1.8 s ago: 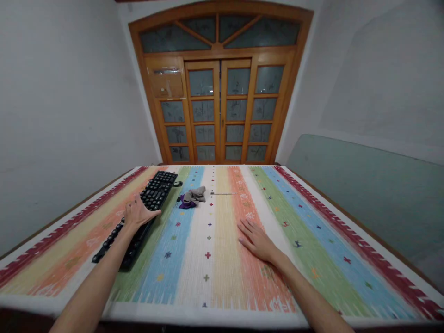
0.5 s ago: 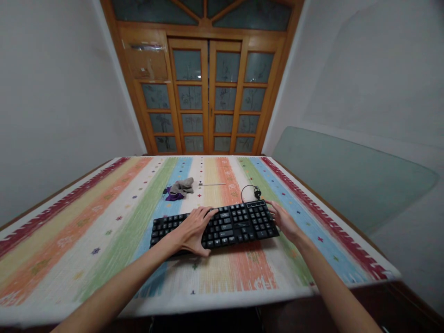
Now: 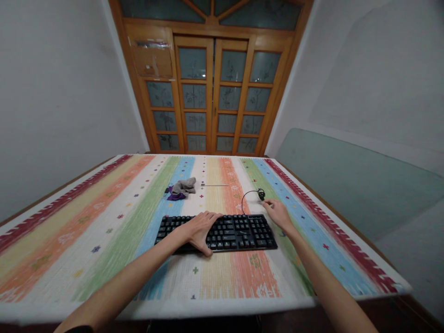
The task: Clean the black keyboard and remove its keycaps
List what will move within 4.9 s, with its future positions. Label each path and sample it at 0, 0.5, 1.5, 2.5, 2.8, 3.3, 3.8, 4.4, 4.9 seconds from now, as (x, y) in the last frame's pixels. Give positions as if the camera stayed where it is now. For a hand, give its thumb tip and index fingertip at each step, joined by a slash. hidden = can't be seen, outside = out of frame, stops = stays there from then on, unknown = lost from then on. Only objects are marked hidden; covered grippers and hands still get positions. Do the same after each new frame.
white toothbrush: (216, 184) (216, 184) (213, 175) (179, 217) (189, 218) (206, 217) (220, 218) (241, 217) (260, 216)
left hand: (210, 255)/(225, 218) (195, 227)/(190, 201) (154, 214)/(166, 213) (153, 215)/(165, 215) stops
right hand: (263, 203)/(261, 205) (226, 187)/(223, 185) (219, 181)/(216, 182) (183, 219)/(182, 220) (196, 219)/(195, 220) (213, 219)/(212, 221) (228, 219)/(227, 221) (247, 218)/(248, 220) (266, 217)/(266, 220)

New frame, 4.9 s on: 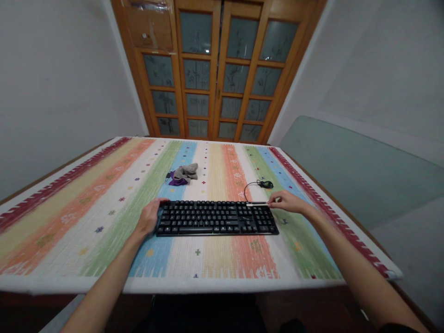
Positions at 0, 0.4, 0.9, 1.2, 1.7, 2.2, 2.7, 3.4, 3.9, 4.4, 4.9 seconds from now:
white toothbrush: (264, 203) (267, 197) (192, 202) (176, 206) (182, 209) (200, 209) (221, 209) (248, 210) (268, 209) (284, 210) (272, 201)
right hand: (269, 205)/(268, 208) (271, 198)/(271, 200) (200, 205)/(196, 206) (182, 207)/(179, 208) (188, 210)/(184, 210) (208, 210)/(205, 211) (228, 210)/(225, 212) (256, 210)/(253, 212) (273, 210)/(271, 213) (290, 212)/(289, 215) (279, 204)/(276, 205)

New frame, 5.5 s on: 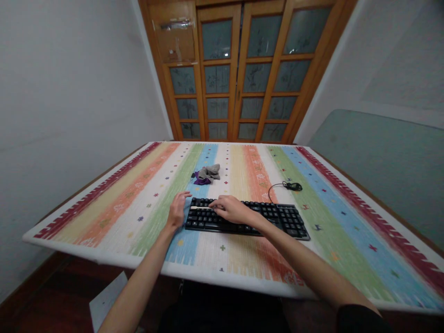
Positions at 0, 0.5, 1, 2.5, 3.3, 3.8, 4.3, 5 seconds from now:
white toothbrush: (207, 208) (201, 211) (216, 211) (289, 217) (315, 219) (304, 207) (225, 208) (202, 215)
left hand: (183, 197)/(192, 197) (185, 200)/(195, 206) stops
right hand: (216, 210)/(209, 208) (207, 213)/(201, 212) (223, 213)/(217, 211) (298, 219)/(289, 218) (323, 223)/(316, 222) (317, 210)/(308, 209) (237, 211)/(226, 209) (208, 217)/(201, 219)

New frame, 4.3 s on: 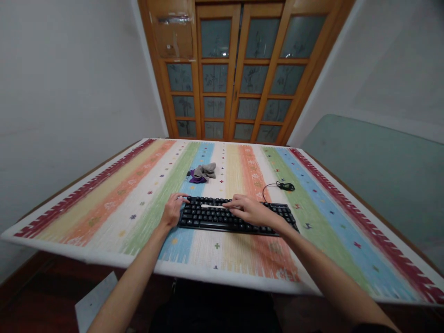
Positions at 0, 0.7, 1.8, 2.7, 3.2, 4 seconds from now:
white toothbrush: (220, 206) (197, 213) (234, 217) (271, 220) (290, 223) (313, 225)
right hand: (232, 210)/(222, 208) (203, 215)/(196, 217) (244, 219)/(233, 218) (283, 222)/(271, 220) (299, 223)/(290, 225) (322, 229)/(313, 227)

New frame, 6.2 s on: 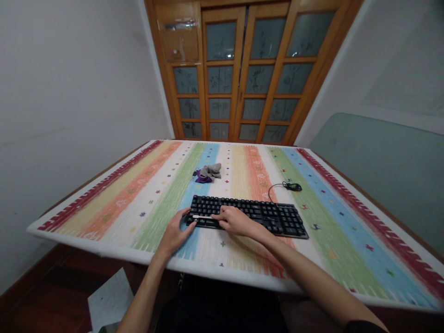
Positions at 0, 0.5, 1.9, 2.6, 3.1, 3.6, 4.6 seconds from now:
white toothbrush: (210, 217) (230, 219) (288, 226) (312, 228) (329, 230) (262, 218) (207, 225)
right hand: (219, 220)/(211, 220) (242, 222)/(231, 220) (301, 229)/(288, 230) (322, 231)/(311, 230) (340, 233)/(329, 231) (275, 220)/(263, 217) (216, 230)/(209, 227)

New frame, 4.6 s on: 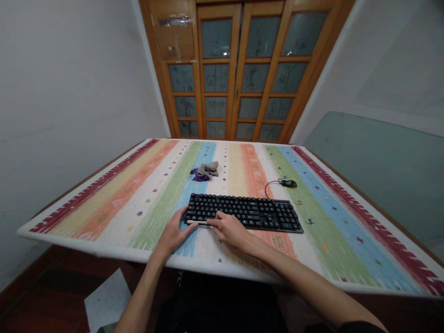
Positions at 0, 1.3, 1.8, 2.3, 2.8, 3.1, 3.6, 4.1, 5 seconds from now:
white toothbrush: (205, 222) (259, 228) (287, 231) (308, 231) (326, 234) (347, 217) (258, 185) (235, 170) (232, 172)
left hand: (194, 223)/(189, 207) (194, 222)/(189, 207) (194, 222)/(189, 207) (194, 222)/(189, 206) (194, 222)/(189, 206) (194, 222)/(190, 206) (193, 223)/(188, 206) (192, 223)/(188, 207) (202, 182)/(202, 178)
right hand: (214, 227)/(207, 225) (269, 232)/(262, 228) (300, 234)/(290, 231) (320, 233)/(310, 231) (340, 235)/(330, 233) (362, 224)/(352, 220) (265, 187)/(260, 188) (241, 171)/(239, 173) (234, 181)/(232, 179)

